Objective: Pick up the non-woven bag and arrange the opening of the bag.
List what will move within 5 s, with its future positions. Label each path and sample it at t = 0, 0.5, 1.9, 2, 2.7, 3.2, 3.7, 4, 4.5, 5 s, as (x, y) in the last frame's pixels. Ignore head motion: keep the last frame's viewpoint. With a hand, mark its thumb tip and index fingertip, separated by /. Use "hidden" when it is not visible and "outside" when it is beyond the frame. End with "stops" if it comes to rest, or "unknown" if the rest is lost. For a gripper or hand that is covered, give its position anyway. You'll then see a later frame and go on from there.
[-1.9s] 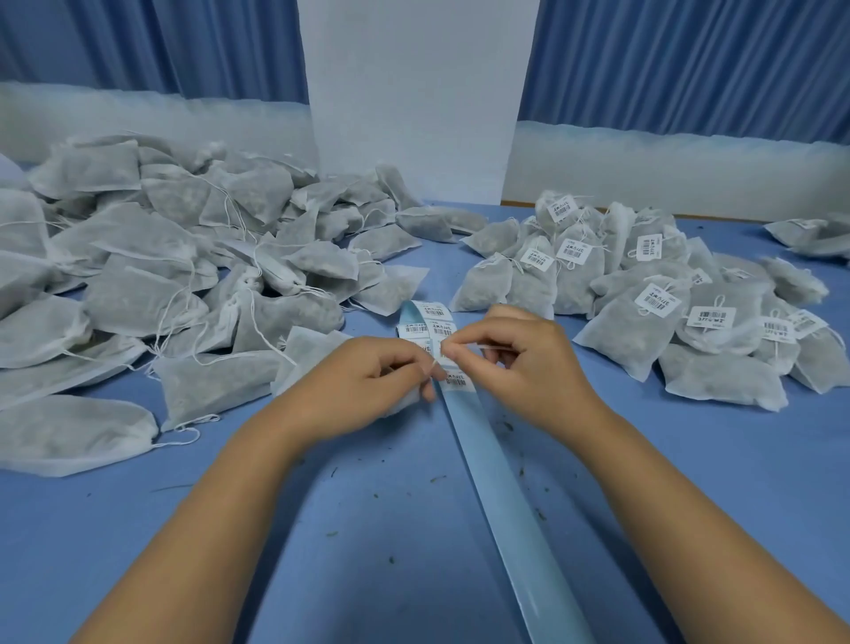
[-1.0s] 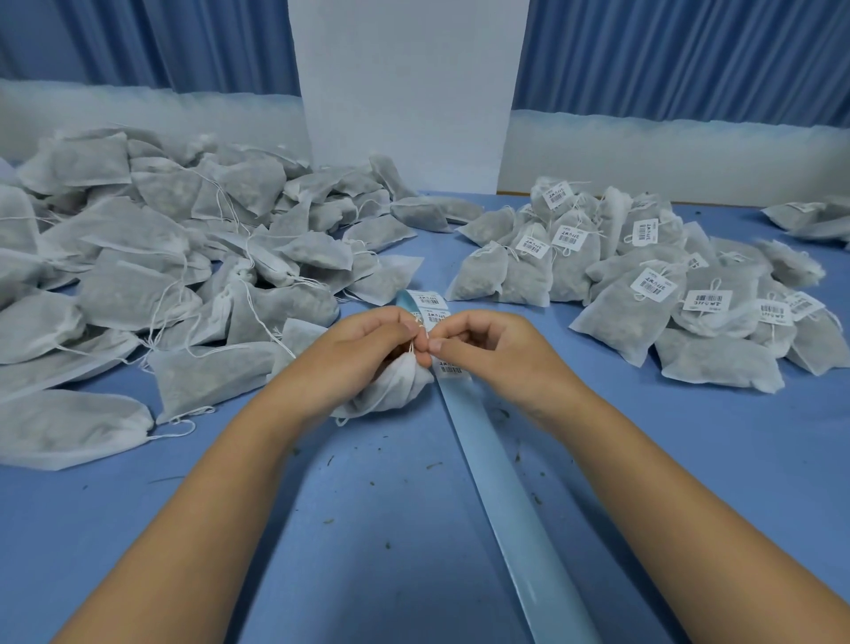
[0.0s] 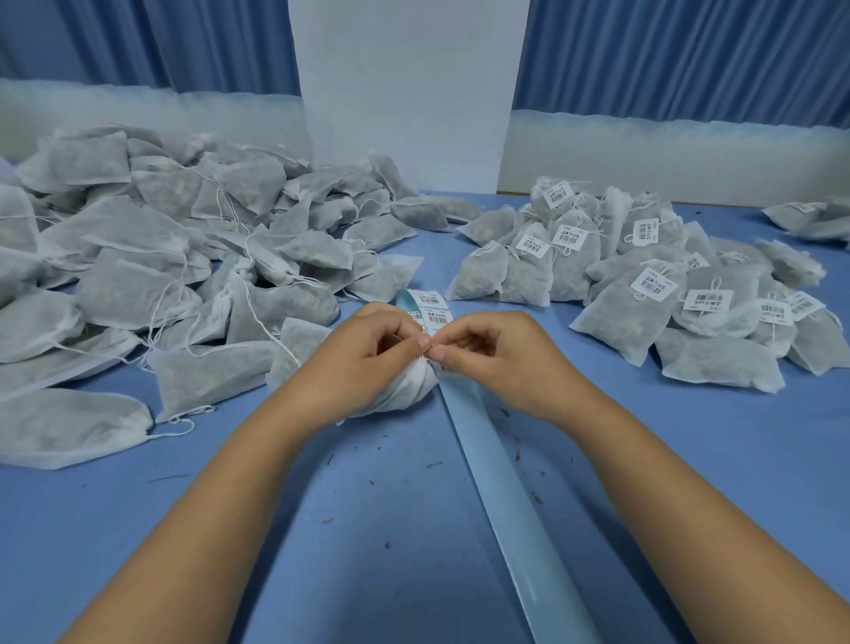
white non-woven drawstring bag: (397, 386) (397, 394) (387, 393) (384, 399) (375, 390) (378, 399) (381, 410) (386, 414) (387, 437) (396, 440)
left hand: (425, 340)/(425, 357) (426, 338)/(436, 349) (427, 349)/(431, 358) (428, 351)/(432, 365) (415, 335)/(417, 356) (447, 359)/(433, 351) (442, 357)/(443, 372) (435, 350)/(424, 383) (440, 365)/(445, 391) (450, 368)/(426, 397)
right hand: (428, 352)/(425, 349) (442, 346)/(432, 353) (438, 355)/(434, 363) (440, 351)/(433, 360) (438, 346)/(432, 336) (434, 338)/(430, 335) (442, 321)/(441, 321) (448, 312)/(449, 317) (442, 317)/(442, 321) (435, 322)/(436, 329)

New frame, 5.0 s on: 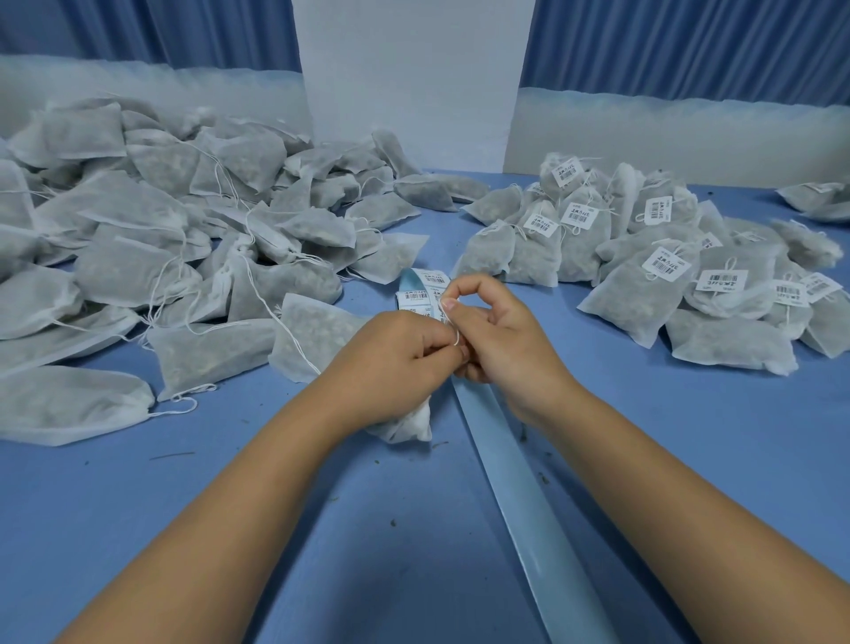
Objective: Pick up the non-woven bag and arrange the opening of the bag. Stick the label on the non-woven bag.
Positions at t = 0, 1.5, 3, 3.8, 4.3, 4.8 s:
white non-woven drawstring bag: (401, 420) (406, 316) (381, 315) (389, 329) (428, 356) (418, 339)
long blue label backing strip: (499, 455) (499, 455) (474, 451) (481, 455) stops
white barcode label: hidden hidden (446, 340) (460, 296) (460, 289) (460, 282)
left hand: (456, 348)/(432, 377) (421, 263)/(422, 299) (399, 283)/(418, 298) (405, 296)/(416, 306) (453, 334)/(452, 335) (432, 325)/(423, 325)
right hand: (441, 300)/(442, 307) (420, 321)/(418, 312) (441, 346)/(438, 313) (469, 292)/(473, 286) (448, 297)/(470, 238) (466, 275)/(466, 275)

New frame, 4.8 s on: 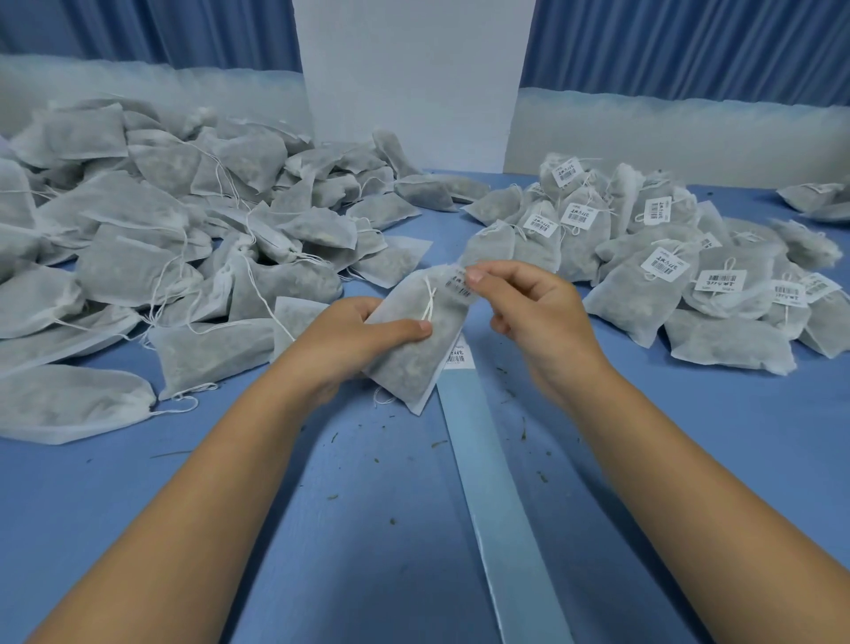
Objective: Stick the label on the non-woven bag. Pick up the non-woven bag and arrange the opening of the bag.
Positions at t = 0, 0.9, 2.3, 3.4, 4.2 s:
white non-woven drawstring bag: (418, 339) (423, 342) (528, 281) (544, 305) (544, 305)
white non-woven drawstring bag: (299, 325) (299, 325) (356, 344) (365, 330) (365, 371)
white barcode label: (460, 281) (435, 309) (550, 267) (563, 304) (563, 304)
left hand: (432, 325)/(423, 324) (422, 284)/(420, 319) (370, 323)/(376, 302) (405, 308)/(401, 277) (415, 296)/(433, 275)
right hand: (466, 275)/(466, 275) (441, 297)/(465, 273) (519, 315)/(512, 288) (398, 359)/(414, 340) (432, 322)/(425, 328)

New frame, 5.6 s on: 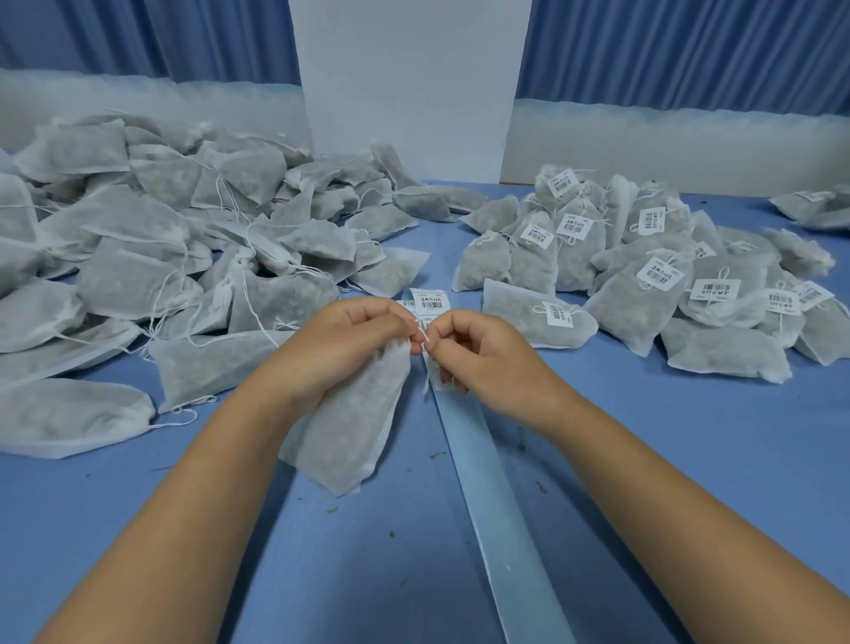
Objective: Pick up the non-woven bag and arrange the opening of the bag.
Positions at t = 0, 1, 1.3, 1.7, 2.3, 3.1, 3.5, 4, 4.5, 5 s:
white non-woven drawstring bag: (349, 412) (349, 416) (350, 418) (343, 421) (345, 424) (339, 430) (337, 432) (359, 437) (386, 451) (384, 451)
left hand: (413, 326)/(428, 338) (426, 334)/(419, 339) (418, 336)/(423, 335) (404, 328)/(415, 345) (404, 330)/(411, 352) (427, 346)/(429, 352) (433, 354)/(430, 366) (452, 360)/(426, 381) (461, 338)/(459, 364) (465, 349)/(453, 375)
right hand: (428, 343)/(424, 352) (428, 337)/(425, 353) (428, 335)/(422, 355) (423, 350)/(429, 337) (409, 356)/(414, 344) (422, 336)/(422, 339) (430, 324)/(429, 327) (451, 305)/(450, 311) (465, 292)/(465, 299) (471, 286)/(470, 290)

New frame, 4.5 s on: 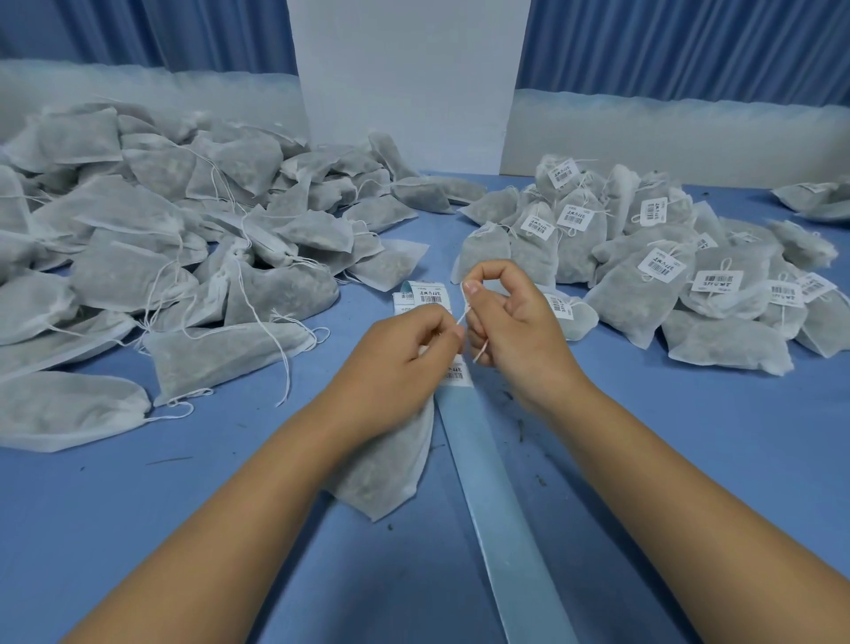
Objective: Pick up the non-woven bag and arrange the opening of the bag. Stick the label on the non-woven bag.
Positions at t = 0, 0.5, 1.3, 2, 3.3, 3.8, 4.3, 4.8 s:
white non-woven drawstring bag: (385, 445) (383, 445) (402, 362) (402, 329) (386, 306) (382, 304) (388, 315) (390, 314)
long blue label backing strip: (478, 458) (478, 458) (478, 458) (478, 458) (464, 462) (462, 461) (455, 461) (462, 463)
white barcode label: (456, 373) (456, 373) (456, 373) (456, 373) (429, 362) (425, 356) (424, 349) (418, 350)
left hand: (461, 331)/(459, 357) (465, 342)/(453, 368) (376, 279)/(379, 299) (411, 299)/(412, 312) (393, 305)/(418, 342) (380, 298)/(403, 331) (381, 298)/(403, 318) (383, 299)/(403, 319)
right hand: (465, 284)/(465, 291) (471, 278)/(470, 282) (410, 329)/(404, 329) (413, 325)/(413, 325) (420, 369)/(419, 340) (418, 375)/(419, 333) (409, 367)/(409, 345) (406, 357)/(416, 353)

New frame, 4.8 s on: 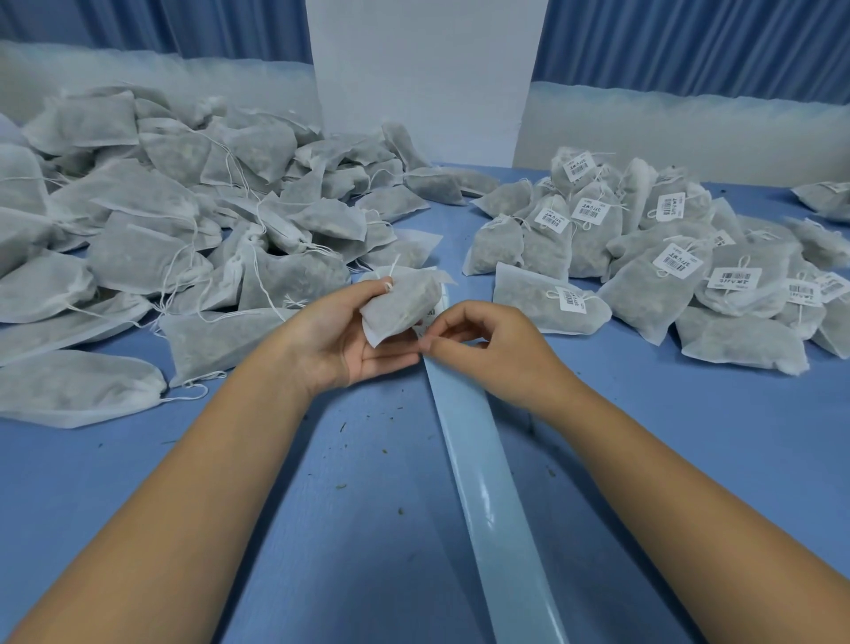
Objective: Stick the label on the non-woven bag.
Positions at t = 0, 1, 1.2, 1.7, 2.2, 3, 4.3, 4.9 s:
white non-woven drawstring bag: (402, 303) (407, 303) (405, 302) (403, 299) (393, 295) (391, 289) (443, 320) (435, 310)
white barcode label: (436, 335) (448, 325) (450, 330) (455, 327) (448, 325) (460, 322) (479, 278) (441, 293)
left hand: (396, 288)/(414, 308) (403, 278)/(426, 301) (399, 280)/(421, 294) (397, 281)/(420, 295) (395, 280)/(422, 301) (391, 287)/(417, 323) (452, 313)/(451, 310) (446, 328)/(453, 312)
right hand: (418, 345)/(429, 341) (449, 327)/(450, 328) (450, 322)/(449, 328) (467, 315)/(459, 323) (460, 312)/(446, 317) (477, 310)/(470, 327) (487, 277)/(479, 271) (444, 307)/(431, 299)

